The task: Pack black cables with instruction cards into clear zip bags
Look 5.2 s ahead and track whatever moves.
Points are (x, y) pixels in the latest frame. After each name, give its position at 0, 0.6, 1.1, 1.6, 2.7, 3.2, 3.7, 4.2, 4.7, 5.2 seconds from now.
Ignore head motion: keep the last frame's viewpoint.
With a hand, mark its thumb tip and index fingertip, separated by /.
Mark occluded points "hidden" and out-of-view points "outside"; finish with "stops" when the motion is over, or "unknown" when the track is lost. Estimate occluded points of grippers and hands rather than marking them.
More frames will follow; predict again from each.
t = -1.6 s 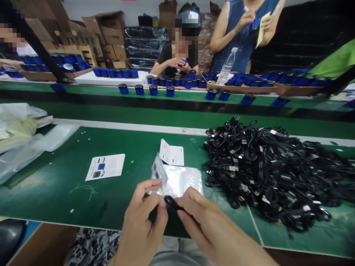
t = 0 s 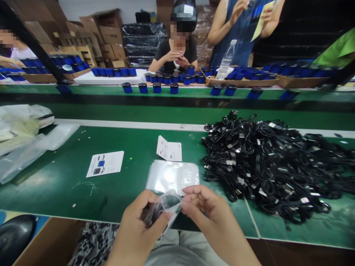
clear zip bag with instruction card: (164, 211) (175, 225) (174, 224) (170, 227) hidden hidden hidden hidden hidden hidden
coiled black cable: (158, 212) (175, 229) (173, 227) (170, 230) hidden hidden hidden hidden hidden hidden
clear zip bag: hidden hidden hidden hidden (168, 182) (154, 198) (166, 209) (163, 206) (162, 208) (154, 209)
left hand: (165, 209)/(159, 213) (162, 207)/(168, 208) (158, 209)/(162, 215) (157, 213)/(162, 220) unknown
right hand: (180, 206)/(179, 198) (186, 208)/(190, 224) (186, 205)/(185, 217) (179, 213)/(178, 223) (179, 191)/(173, 194) (181, 208)/(182, 190) (168, 214)/(175, 225) (165, 224)/(173, 233) (161, 224)/(172, 234) (165, 216)/(170, 232)

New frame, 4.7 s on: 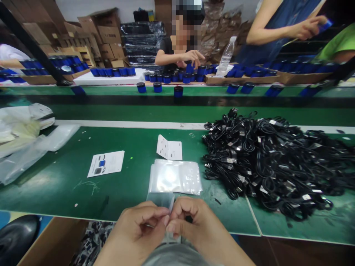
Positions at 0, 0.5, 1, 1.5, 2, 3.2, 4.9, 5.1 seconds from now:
clear zip bag: (163, 207) (155, 207) (142, 196) (136, 197) (139, 197) (131, 169) (162, 193) (164, 191)
folded white instruction card: (169, 149) (169, 149) (169, 149) (169, 149) (169, 149) (150, 190) (164, 197) (167, 195)
left hand: (167, 219)/(174, 222) (162, 216)/(161, 230) (149, 209)/(149, 227) (146, 203)/(142, 223) (137, 205)/(135, 223) (125, 173)/(131, 186) unknown
right hand: (162, 222)/(173, 232) (165, 214)/(171, 230) (153, 215)/(155, 228) (150, 220)/(153, 231) (159, 197)/(161, 214) (158, 190)/(158, 205) (184, 197)/(176, 184) (221, 159)/(208, 155)

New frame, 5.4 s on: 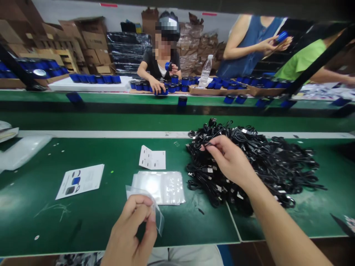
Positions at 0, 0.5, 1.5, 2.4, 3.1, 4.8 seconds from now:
clear zip bag: (146, 206) (141, 208) (154, 227) (152, 262) (153, 246) hidden
folded white instruction card: (150, 208) (142, 209) hidden hidden (154, 249) hidden
coiled black cable: (206, 146) (159, 214) (150, 229) (150, 265) (148, 254) hidden
left hand: (151, 213)/(152, 223) (145, 221)/(152, 226) (152, 245)/(158, 261) (162, 261)/(152, 206) (148, 224)/(152, 232) unknown
right hand: (206, 149)/(202, 151) (167, 225)/(153, 207) (164, 229)/(162, 243) outside (169, 223)/(169, 223) (163, 197)/(160, 205)

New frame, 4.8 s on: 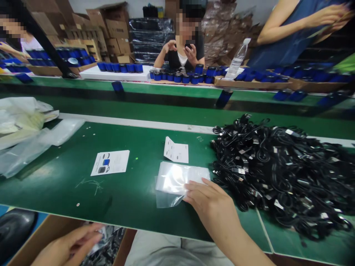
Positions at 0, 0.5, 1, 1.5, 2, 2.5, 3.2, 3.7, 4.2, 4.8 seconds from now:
clear zip bag: (173, 190) (162, 198) (176, 211) (177, 202) (177, 202) (176, 204) (154, 203) (150, 195) (147, 194) (148, 172)
folded white instruction card: (176, 151) (176, 151) (176, 151) (176, 151) (176, 151) (176, 151) (176, 151) (172, 150) (180, 151) (169, 208)
right hand: (191, 190)/(186, 197) (195, 216)/(194, 189) (188, 208)/(183, 220) (185, 223)/(184, 237) (186, 223)/(183, 235) (185, 225)/(184, 239) (176, 222)/(169, 218) (166, 140)/(173, 139) (171, 141)/(172, 141) (175, 207)/(163, 187)

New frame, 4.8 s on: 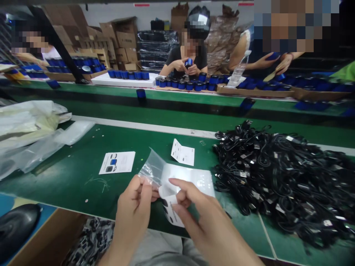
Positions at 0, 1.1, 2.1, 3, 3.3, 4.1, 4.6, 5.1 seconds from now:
clear zip bag: (154, 171) (174, 185) (179, 180) (184, 173) (190, 177) (195, 205) (193, 217) (198, 223)
folded white instruction card: (172, 206) (180, 196) (176, 177) (183, 173) (189, 178) (190, 204) (191, 225) (197, 226)
coiled black cable: hidden hidden (233, 165) (208, 202) (204, 202) (196, 205) (188, 217) (196, 224)
left hand: (148, 179)/(153, 189) (178, 204)/(180, 214) (182, 196)/(183, 208) (183, 189)/(184, 198) (192, 196)/(191, 212) (205, 229)/(206, 232) (190, 206)/(192, 206) (180, 203)/(184, 214)
right hand: (179, 204)/(168, 184) (198, 215)/(185, 214) (235, 172)/(236, 169) (216, 212)/(212, 209) (205, 206)/(203, 204) (203, 207)/(211, 220) (210, 212)/(208, 223) (216, 214)/(215, 227)

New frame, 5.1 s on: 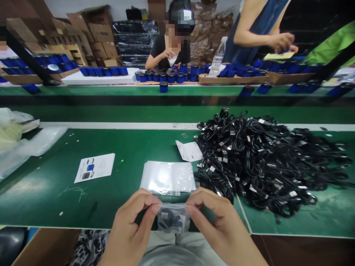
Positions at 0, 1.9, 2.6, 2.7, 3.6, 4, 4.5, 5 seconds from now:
clear zip bag: hidden (131, 209) (154, 206) (148, 200) (150, 209) (140, 197) (137, 187) (135, 178)
folded white instruction card: (189, 151) (189, 151) (189, 151) (189, 151) (189, 151) (185, 150) (162, 213) (158, 220)
left hand: (156, 201)/(161, 211) (147, 217)/(157, 206) unknown
right hand: (189, 206)/(189, 219) (160, 223)/(153, 209) (169, 207)/(170, 219) (165, 212)/(168, 225) (163, 221)/(166, 238) (177, 159)/(183, 153) (171, 219)/(166, 233) (152, 227)/(152, 231)

